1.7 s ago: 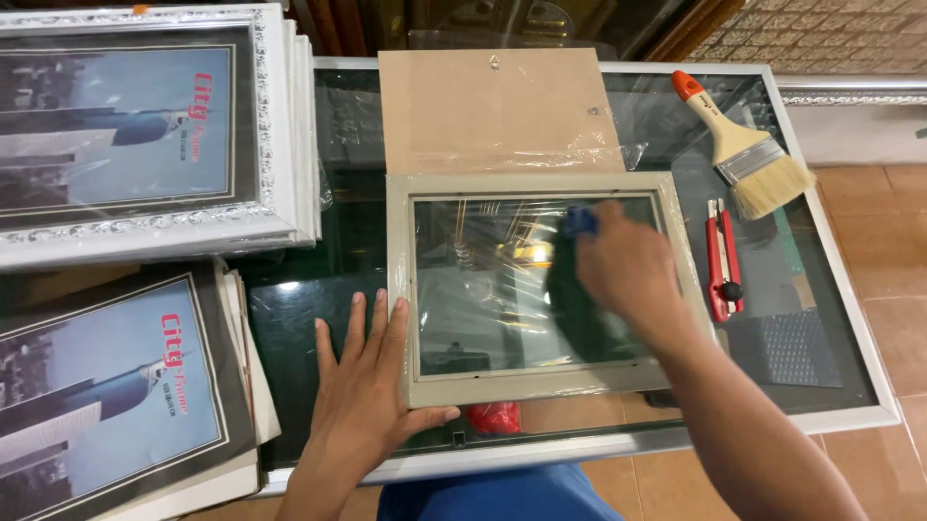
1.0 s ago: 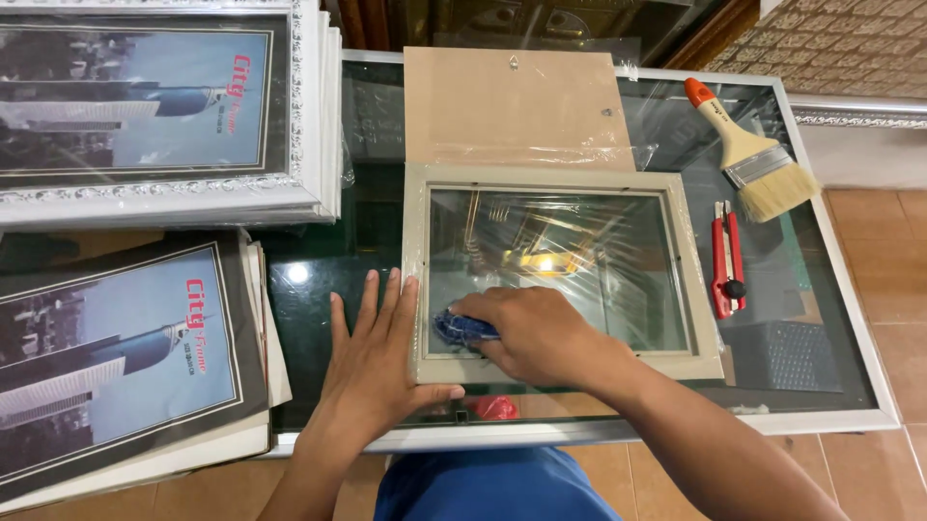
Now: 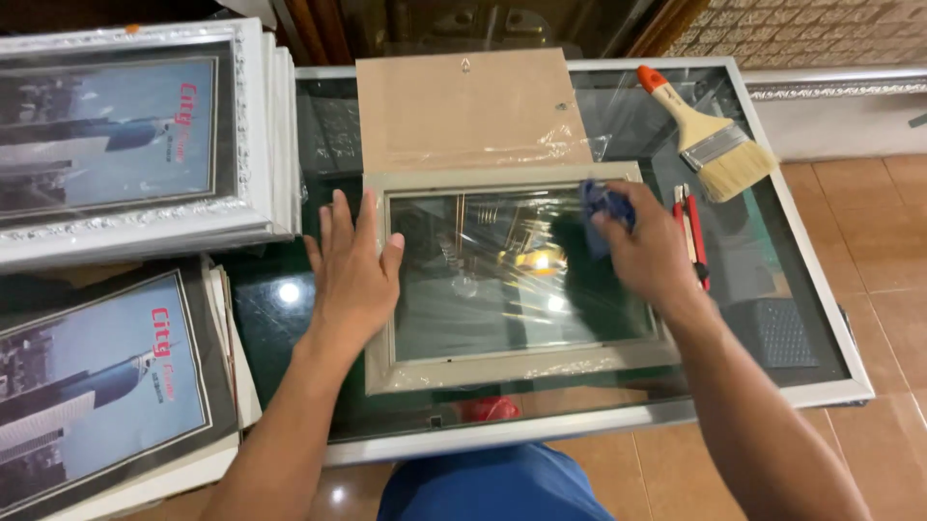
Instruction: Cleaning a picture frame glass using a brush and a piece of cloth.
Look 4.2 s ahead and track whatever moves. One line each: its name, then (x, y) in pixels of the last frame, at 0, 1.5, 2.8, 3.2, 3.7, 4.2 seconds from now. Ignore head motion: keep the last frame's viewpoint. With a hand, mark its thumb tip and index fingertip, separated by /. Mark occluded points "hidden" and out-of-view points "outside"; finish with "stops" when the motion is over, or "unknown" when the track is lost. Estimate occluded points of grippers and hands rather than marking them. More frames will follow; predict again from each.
blue cloth: (604, 211) hidden (647, 309) (484, 338) (519, 280) (598, 281)
left hand: (396, 239)/(368, 196) (557, 196)/(537, 197) (628, 299)/(653, 302) (455, 332)/(489, 335) (506, 275)/(502, 208) (442, 332)/(379, 242)
right hand: (602, 223)/(608, 189) (633, 196)/(634, 182) (630, 204)/(637, 182) (631, 200)/(638, 179) (542, 287)/(509, 215) (603, 281)/(601, 292)

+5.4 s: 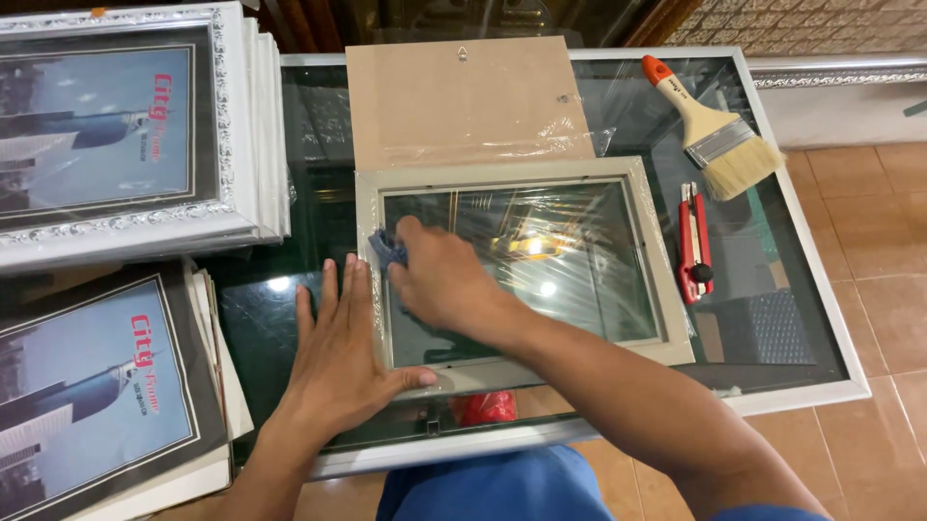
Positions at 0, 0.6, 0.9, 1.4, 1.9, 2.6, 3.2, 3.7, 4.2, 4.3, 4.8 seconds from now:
blue cloth: (387, 252) (389, 234) (586, 216) (415, 247) (443, 218) (421, 216) (445, 271) (447, 339) (472, 236) (480, 301) (510, 193)
left hand: (441, 377)/(361, 264) (436, 355)/(365, 265) (361, 314)/(357, 264) (373, 312)/(372, 261) (378, 310)/(371, 257) (375, 309)/(370, 258) (429, 339)/(360, 264) (474, 399)/(366, 288) (472, 400)/(370, 287) (472, 393)/(368, 288) (462, 385)/(360, 284)
right hand: (392, 266)/(401, 248) (400, 255)/(407, 235) (589, 225)/(599, 204) (418, 247)/(426, 230) (461, 249)/(466, 227) (433, 235)/(443, 214) (465, 275)/(447, 254) (474, 352)/(452, 336) (491, 243)/(478, 221) (508, 314)/(487, 291) (525, 199)/(515, 178)

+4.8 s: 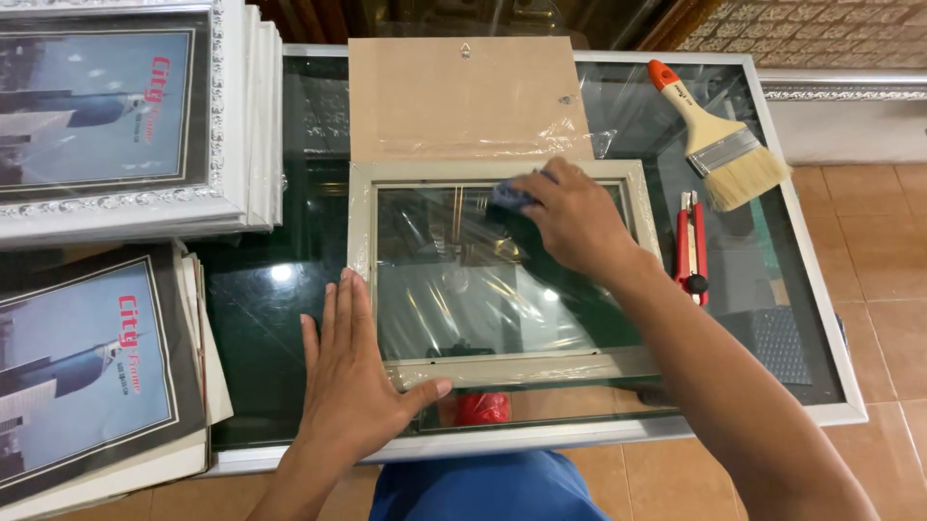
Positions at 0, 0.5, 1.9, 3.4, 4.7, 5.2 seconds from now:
blue cloth: (510, 195) (560, 200) (484, 307) (624, 182) (469, 339) (534, 308)
left hand: (450, 383)/(354, 276) (541, 423)/(549, 364) (471, 323)/(487, 300) (612, 198)/(596, 193) (421, 351)/(478, 340) (510, 303)/(504, 232)
right hand: (525, 202)/(516, 181) (573, 209)/(564, 184) (510, 316)/(513, 252) (638, 208)/(639, 186) (637, 208)/(645, 188) (551, 353)/(503, 269)

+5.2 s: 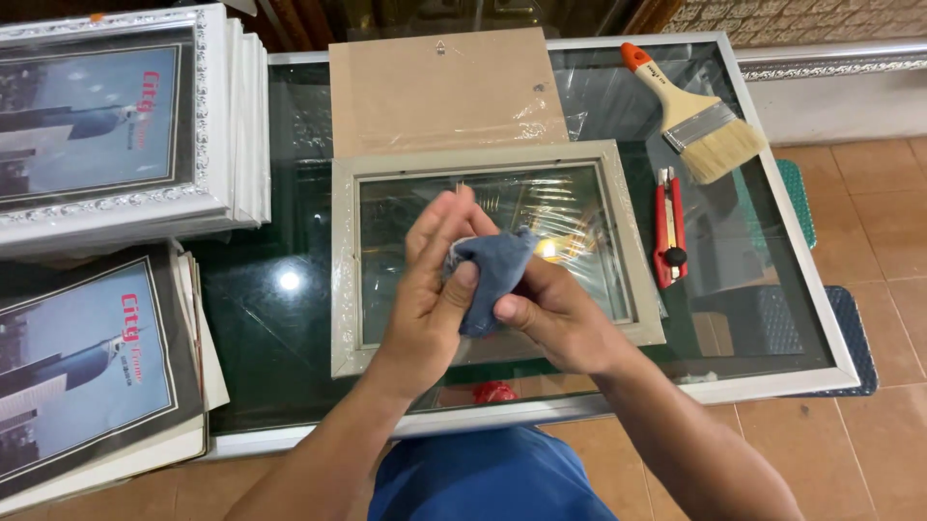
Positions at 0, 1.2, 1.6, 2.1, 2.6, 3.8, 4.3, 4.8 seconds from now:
blue cloth: (492, 271) (598, 222) (380, 228) (517, 185) (371, 275) (446, 296) (469, 263) (516, 195)
left hand: (470, 267)/(465, 202) (341, 269)/(336, 238) (344, 265)/(339, 237) (350, 262)/(343, 235) (345, 262)/(338, 234) (443, 354)/(338, 252) (433, 340)/(346, 252) (507, 359)/(420, 234)
right hand: (501, 307)/(466, 237) (588, 224)/(610, 207) (380, 246)/(394, 231) (514, 203)/(533, 192) (396, 280)/(378, 268) (471, 309)/(448, 289) (493, 273)/(476, 252) (537, 199)/(520, 178)

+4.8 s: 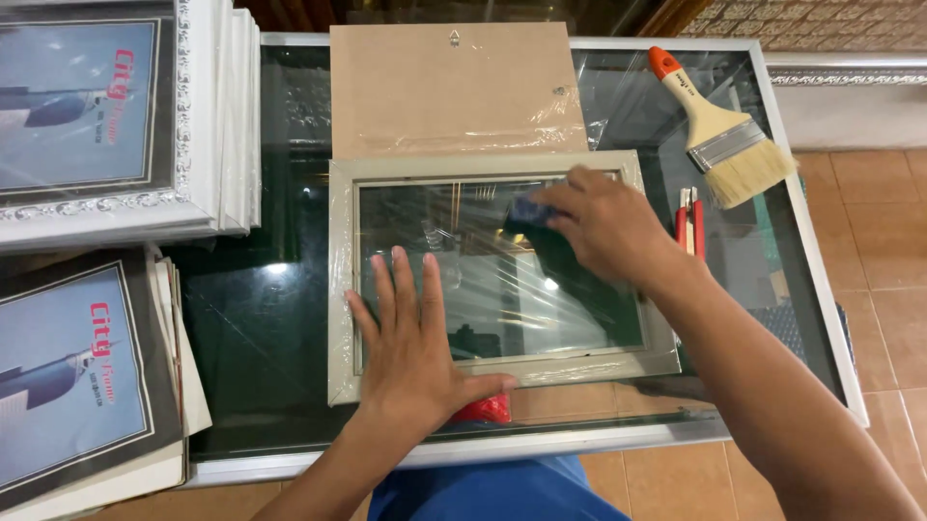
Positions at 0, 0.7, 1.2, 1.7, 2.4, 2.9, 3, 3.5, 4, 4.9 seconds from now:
blue cloth: (530, 213) (565, 290) (496, 304) (394, 205) (534, 216) (628, 223) (638, 250) (645, 350) (402, 209) (390, 242)
left hand: (516, 387)/(428, 256) (577, 377)/(511, 267) (503, 323)/(506, 293) (396, 215)/(376, 202) (602, 213)/(585, 199) (615, 234)/(607, 222) (623, 264)/(619, 250) (634, 360)/(639, 341) (412, 230)/(382, 220) (394, 250)/(368, 232)
right hand: (553, 218)/(536, 194) (596, 297)/(568, 279) (526, 305)/(520, 249) (622, 203)/(633, 185) (628, 201)/(633, 179) (633, 200)/(636, 174) (634, 196)/(638, 174) (631, 207)/(641, 183) stops

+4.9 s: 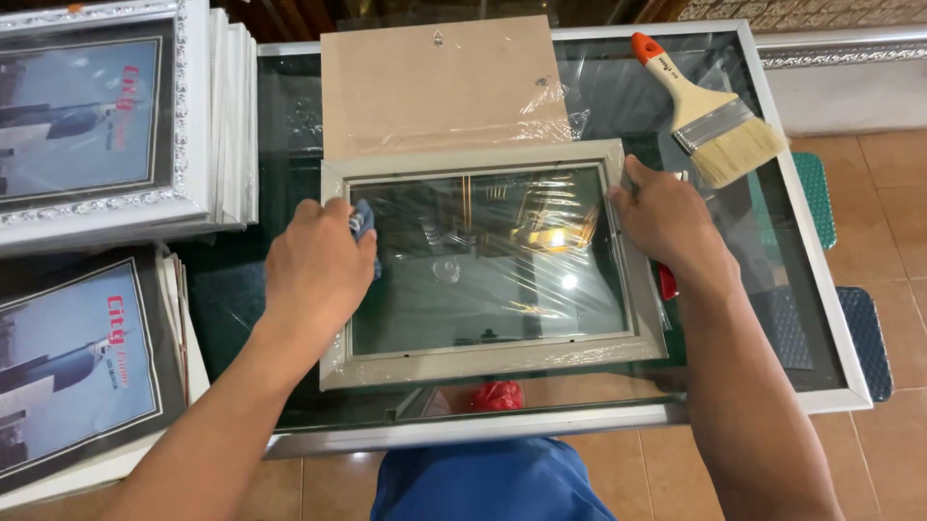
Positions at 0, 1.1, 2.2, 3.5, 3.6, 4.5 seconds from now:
blue cloth: (365, 230) (357, 251) (475, 265) (562, 208) (551, 222) (359, 196)
left hand: (367, 237)/(345, 222) (361, 269)/(344, 244) (478, 291)/(463, 274) (527, 196)/(523, 195) (543, 208)/(546, 228) (337, 221)/(328, 199)
right hand: (617, 192)/(629, 167) (621, 200)/(631, 166) (621, 206)/(631, 169) (624, 209)/(575, 175) (550, 238)/(520, 182) (376, 211)/(381, 195)

